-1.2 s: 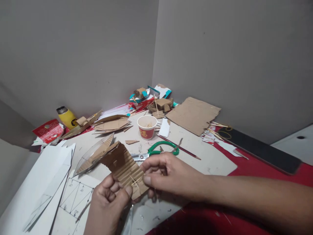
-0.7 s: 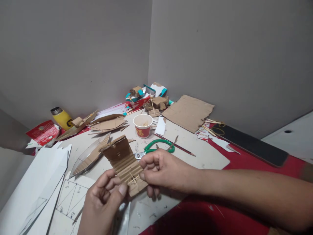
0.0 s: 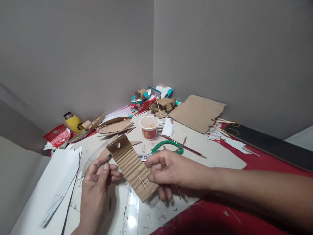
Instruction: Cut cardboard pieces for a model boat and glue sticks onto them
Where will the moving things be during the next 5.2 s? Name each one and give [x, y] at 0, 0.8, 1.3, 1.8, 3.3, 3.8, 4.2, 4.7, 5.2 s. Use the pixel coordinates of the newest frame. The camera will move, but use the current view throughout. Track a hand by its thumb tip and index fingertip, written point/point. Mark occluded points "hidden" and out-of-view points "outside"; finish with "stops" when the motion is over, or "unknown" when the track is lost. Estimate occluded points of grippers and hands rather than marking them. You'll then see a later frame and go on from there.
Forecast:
corrugated cardboard strip with hole: [132, 167] [132, 165] [132, 159] [129, 162] [125, 164] [125, 179] [127, 188] [135, 199] [151, 202]
short thin wooden stick: hidden hidden hidden hidden hidden hidden [155, 182] [137, 177] [136, 178]
left hand: [111, 163]/[107, 159] [113, 163]/[108, 161] [110, 160]/[110, 169] [110, 162]/[111, 159] [113, 160]/[111, 161] [113, 161]/[113, 161] [118, 164]/[116, 164] [128, 171]/[130, 174] [134, 177]/[139, 180]
right hand: [151, 184]/[141, 181] [151, 179]/[139, 170] [153, 174]/[141, 164] [157, 180]/[142, 171] [167, 218]/[173, 218] [171, 214]/[166, 218] [161, 183]/[161, 185] [142, 179]/[142, 177] [138, 175]/[141, 178]

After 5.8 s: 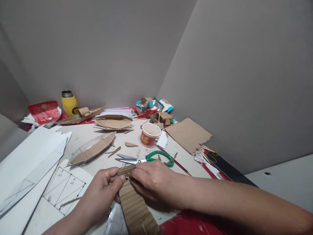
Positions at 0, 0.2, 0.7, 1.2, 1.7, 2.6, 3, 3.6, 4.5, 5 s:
corrugated cardboard strip with hole: [135, 206] [138, 206] [137, 207] [138, 205] [136, 208] [134, 202] [134, 204] [137, 205] [126, 191] [125, 201]
pink hot glue gun: [166, 176] [166, 176] [166, 176] [166, 176] [166, 176] [166, 176] [166, 176] [166, 176] [166, 176] [181, 187]
short thin wooden stick: [127, 178] [127, 179] [127, 180] hidden hidden [130, 177] [133, 180] [130, 176] [125, 172] [127, 171]
left hand: [131, 176]/[134, 176] [129, 175]/[131, 184] [128, 173]/[127, 188] [128, 173]/[132, 178] [131, 180]/[134, 175] [137, 178]/[134, 168] [140, 181]/[138, 176] [138, 178]/[140, 175] [130, 172]/[123, 168] [126, 169]/[129, 172]
right hand: [134, 180]/[137, 181] [138, 181]/[138, 184] [138, 181]/[138, 185] [138, 178]/[137, 181] [139, 176]/[138, 179] [134, 184]/[139, 183] [135, 183]/[141, 188] [138, 186]/[146, 195] [195, 161]/[195, 170] [192, 193]/[185, 187]

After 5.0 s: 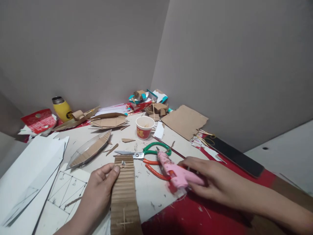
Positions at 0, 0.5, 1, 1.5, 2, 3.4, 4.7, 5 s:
corrugated cardboard strip with hole: [124, 195] [126, 195] [127, 194] [128, 194] [128, 196] [126, 196] [127, 195] [122, 187]
pink hot glue gun: [177, 175] [172, 180] [155, 180] [157, 181] [159, 180] [163, 179] [160, 179] [167, 195]
short thin wooden stick: [124, 167] [126, 170] hidden hidden hidden [125, 169] [125, 169] [118, 161]
left hand: [122, 165]/[127, 167] [125, 167]/[126, 172] [125, 168]/[124, 177] [124, 170]/[126, 176] [124, 171]/[128, 174] [122, 166]/[122, 169] [122, 166]/[121, 168] [116, 161]/[114, 162]
right hand: [189, 178]/[182, 174] [163, 191]/[161, 190] [150, 190]/[157, 190] [152, 188]/[158, 189] [151, 189]/[154, 188] [157, 186]/[161, 187] [156, 184]/[157, 186] [167, 197]/[180, 196]

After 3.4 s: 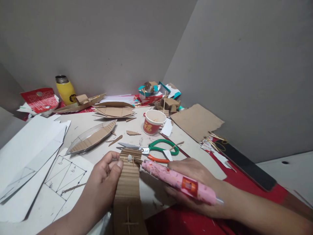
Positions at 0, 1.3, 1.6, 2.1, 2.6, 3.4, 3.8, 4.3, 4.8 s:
corrugated cardboard strip with hole: [128, 192] [129, 191] [124, 182] [120, 175] [122, 179] [122, 181] [123, 181] [127, 190] [128, 193]
pink hot glue gun: [179, 182] [177, 183] [184, 203] [172, 181] [191, 156] [173, 142] stops
short thin wooden stick: [129, 163] [129, 162] [121, 153] [116, 150] [119, 152] [122, 154] [123, 154] hidden hidden
left hand: [126, 159]/[125, 162] [126, 159]/[124, 161] [120, 152]/[117, 154] [114, 149]/[110, 149] [120, 151]/[116, 152] [120, 152]/[115, 152] [120, 152]/[116, 151] [124, 158]/[123, 152] [126, 161]/[127, 157]
right hand: [166, 186]/[169, 188] [165, 184]/[164, 186] [176, 200]/[189, 201] [177, 185]/[181, 182] [184, 163]/[184, 163] [151, 152]/[155, 158] [154, 154]/[154, 159] [134, 158]/[138, 163] [137, 158]/[137, 165]

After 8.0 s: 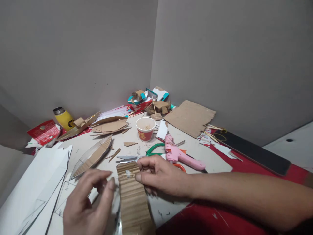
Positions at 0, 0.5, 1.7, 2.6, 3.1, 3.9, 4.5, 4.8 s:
corrugated cardboard strip with hole: [134, 199] [136, 209] [134, 209] [131, 206] [132, 204] [127, 200] [132, 193] [133, 194]
short thin wooden stick: [130, 177] [129, 183] hidden [129, 182] [130, 183] [124, 178] [130, 165] [130, 164]
left hand: [111, 181]/[110, 174] [120, 199]/[127, 187] [122, 203]/[129, 184] [94, 170]/[102, 180] [127, 182]/[123, 172] [124, 179]/[117, 172] [107, 166]/[107, 163] [111, 167]/[111, 170]
right hand: [136, 180]/[138, 181] [137, 192]/[141, 191] [135, 193]/[140, 191] [138, 188]/[141, 188] [139, 186]/[141, 188] [137, 188]/[135, 189] [139, 174]/[142, 177] [138, 171]/[141, 175]

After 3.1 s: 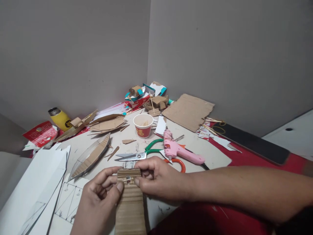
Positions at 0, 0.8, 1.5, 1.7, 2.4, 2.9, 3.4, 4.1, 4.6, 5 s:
corrugated cardboard strip with hole: [131, 202] [126, 199] [131, 192] [132, 192] [130, 200] [127, 193] [117, 184] [124, 190] [128, 192] [129, 194]
pink hot glue gun: [177, 149] [177, 149] [177, 149] [177, 149] [177, 149] [177, 149] [171, 146] [202, 139] [150, 175] [151, 179]
short thin wooden stick: [128, 181] [122, 177] [128, 163] [128, 163] [125, 165] [119, 161] [114, 160] [117, 166] [121, 167] hidden
left hand: [125, 181]/[121, 170] [122, 178]/[115, 171] [104, 166]/[105, 163] [109, 166]/[109, 169] [116, 173]/[114, 163] [117, 177]/[118, 162] [119, 172]/[119, 166] [118, 174]/[123, 171] [120, 174]/[125, 171] [123, 178]/[129, 174]
right hand: [137, 185]/[139, 186] [136, 187]/[133, 188] [137, 172]/[140, 174] [136, 169]/[139, 173] [132, 167]/[138, 173] [127, 161]/[134, 168] [179, 153]/[177, 145] [193, 152]/[175, 144] [149, 188]/[148, 184] [150, 192]/[152, 188]

